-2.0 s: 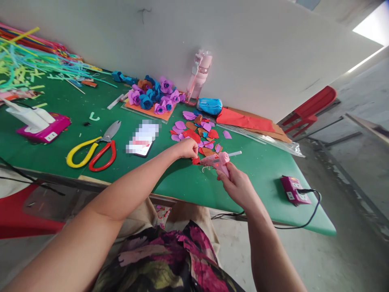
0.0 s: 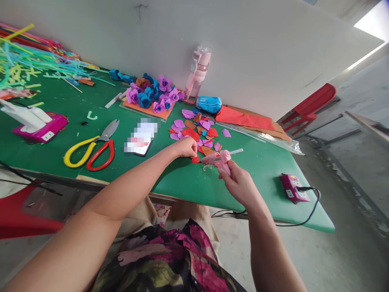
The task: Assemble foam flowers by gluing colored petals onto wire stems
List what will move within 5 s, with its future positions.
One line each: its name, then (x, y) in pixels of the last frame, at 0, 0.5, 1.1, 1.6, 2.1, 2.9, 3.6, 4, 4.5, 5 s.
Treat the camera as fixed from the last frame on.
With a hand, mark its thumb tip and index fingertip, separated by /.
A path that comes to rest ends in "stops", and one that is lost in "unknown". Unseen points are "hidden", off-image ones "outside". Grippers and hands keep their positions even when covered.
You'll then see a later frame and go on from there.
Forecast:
pink hot glue gun: (219, 160) (214, 158) (214, 158) (222, 160) (213, 160) (241, 158) stops
red foam petal: (195, 159) (194, 159) (194, 159) (196, 159) (194, 159) (195, 158) (198, 130) (195, 130) (204, 127) (211, 124)
left hand: (193, 157)/(194, 157) (194, 157)/(194, 157) (194, 157)/(194, 157) (194, 156)/(194, 157) (194, 158)/(194, 158) (195, 156)/(194, 156) (195, 128)/(193, 130) (195, 131)/(193, 134) (200, 124)/(195, 127) (202, 128)/(197, 130)
right hand: (220, 169)/(220, 173) (216, 168)/(216, 172) (216, 168)/(216, 173) (223, 169)/(223, 173) (213, 169)/(213, 172) (240, 163)/(238, 166) (205, 132)/(202, 129) (197, 135)/(192, 138) (208, 127)/(201, 131) (216, 124)/(209, 129)

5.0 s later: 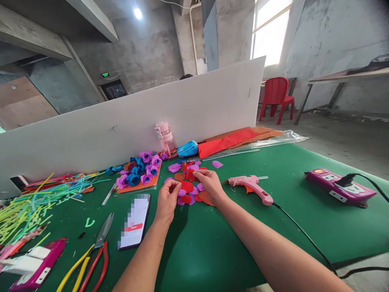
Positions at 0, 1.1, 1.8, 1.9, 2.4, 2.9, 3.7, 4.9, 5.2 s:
red foam petal: (190, 174) (190, 174) (190, 174) (190, 174) (189, 174) (186, 173) (181, 182) stops
thin wire stem: (183, 181) (187, 182) (187, 183) (186, 183) (186, 184) (184, 185) (186, 204) (185, 200) (186, 204)
left hand: (182, 183)/(181, 187) (190, 186)/(187, 187) (189, 187)/(187, 187) (189, 187)/(187, 187) (189, 187)/(186, 187) (188, 187)/(186, 188) (180, 186)/(181, 186) stops
right hand: (193, 172)/(191, 179) (193, 172)/(192, 181) (192, 171)/(192, 175) (193, 170)/(192, 175) (192, 171)/(190, 175) (184, 181)/(183, 173) (181, 190)/(186, 183) (179, 191)/(183, 190) (179, 191)/(183, 190)

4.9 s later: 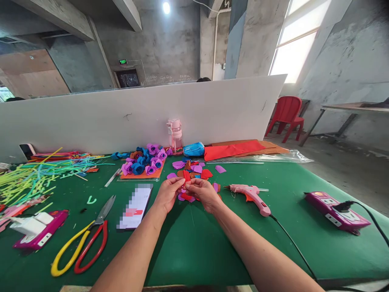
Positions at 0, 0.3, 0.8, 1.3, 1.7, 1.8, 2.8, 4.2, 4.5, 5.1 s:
red foam petal: (187, 176) (186, 176) (185, 177) (184, 176) (183, 176) (183, 176) (183, 175) (180, 174) (179, 175) (183, 172)
thin wire stem: (188, 195) (189, 198) (189, 200) (190, 206) (190, 207) (190, 207) (188, 202) (188, 203) (186, 196) (186, 192)
left hand: (187, 180)/(186, 181) (188, 182)/(188, 182) (187, 181)/(184, 182) (186, 181)/(183, 180) (187, 181)/(183, 181) (186, 181)/(183, 181) (186, 180)/(185, 182) (186, 180)/(182, 183) (185, 180)/(180, 183) (178, 173)/(181, 174)

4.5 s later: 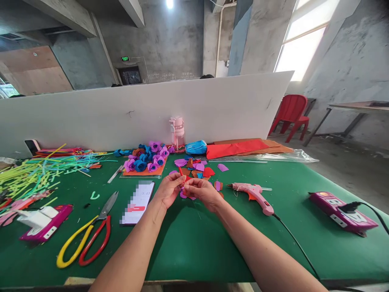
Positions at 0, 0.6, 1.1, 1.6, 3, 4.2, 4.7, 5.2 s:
thin wire stem: (188, 193) (188, 190) (191, 196) (191, 197) (193, 197) (195, 203) stops
left hand: (188, 177)/(183, 180) (180, 170)/(183, 172) (187, 177)/(185, 179) (188, 178)/(185, 180) (184, 173)/(185, 175) (185, 174)/(185, 176) (185, 174)/(185, 176) (190, 178)/(189, 180)

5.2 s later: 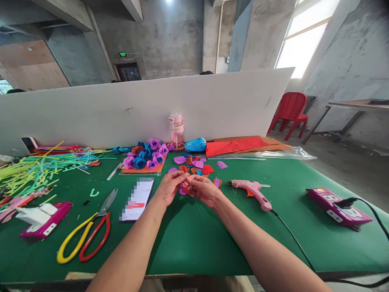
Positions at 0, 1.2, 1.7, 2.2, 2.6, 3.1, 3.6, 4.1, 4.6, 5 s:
red foam petal: (185, 170) (202, 158) (198, 160) (184, 156) (193, 160) (185, 156) (186, 160) (182, 154) (206, 27) (238, 57)
thin wire stem: (196, 201) (195, 178) (195, 181) (187, 173) (192, 179) (183, 168) (183, 172) (179, 167) (207, 64) (227, 95)
left hand: (190, 175)/(188, 177) (198, 177)/(197, 181) (201, 178)/(198, 182) (189, 172)/(188, 175) (195, 176)/(194, 181) (185, 170)/(184, 173) (186, 170)/(184, 175) (183, 165)/(182, 170) (208, 59)/(213, 74) (233, 96)/(226, 113)
right hand: (188, 178)/(187, 181) (199, 165)/(197, 166) (197, 167)/(197, 171) (200, 165)/(200, 169) (193, 171)/(192, 174) (219, 163)/(217, 169) (215, 195)/(214, 198) (202, 189)/(193, 193) (113, 264)/(68, 286) (142, 242)/(84, 281)

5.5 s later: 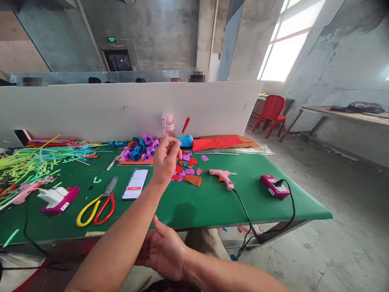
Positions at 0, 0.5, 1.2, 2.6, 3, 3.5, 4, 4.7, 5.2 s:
red foam petal: (186, 125) (162, 180) (172, 182) (147, 164) (153, 169) (166, 177) stops
thin wire stem: (180, 139) (160, 192) (168, 192) (144, 176) (151, 181) (164, 187) stops
red foam petal: hidden hidden (193, 162) (204, 151) (203, 157) (192, 161) (196, 158) (189, 168) (190, 162)
left hand: (181, 143)/(180, 146) (160, 194)/(163, 195) (166, 195)/(169, 198) (147, 182)/(149, 182) (152, 186)/(154, 187) (162, 192)/(165, 194) stops
right hand: (156, 212)/(128, 243) (194, 178)/(193, 184) (195, 160)/(191, 158) (201, 152)/(200, 153) (202, 155)/(200, 157) (195, 160)/(194, 161) (197, 158)/(198, 161) (193, 169)/(190, 169) (194, 165)/(190, 163)

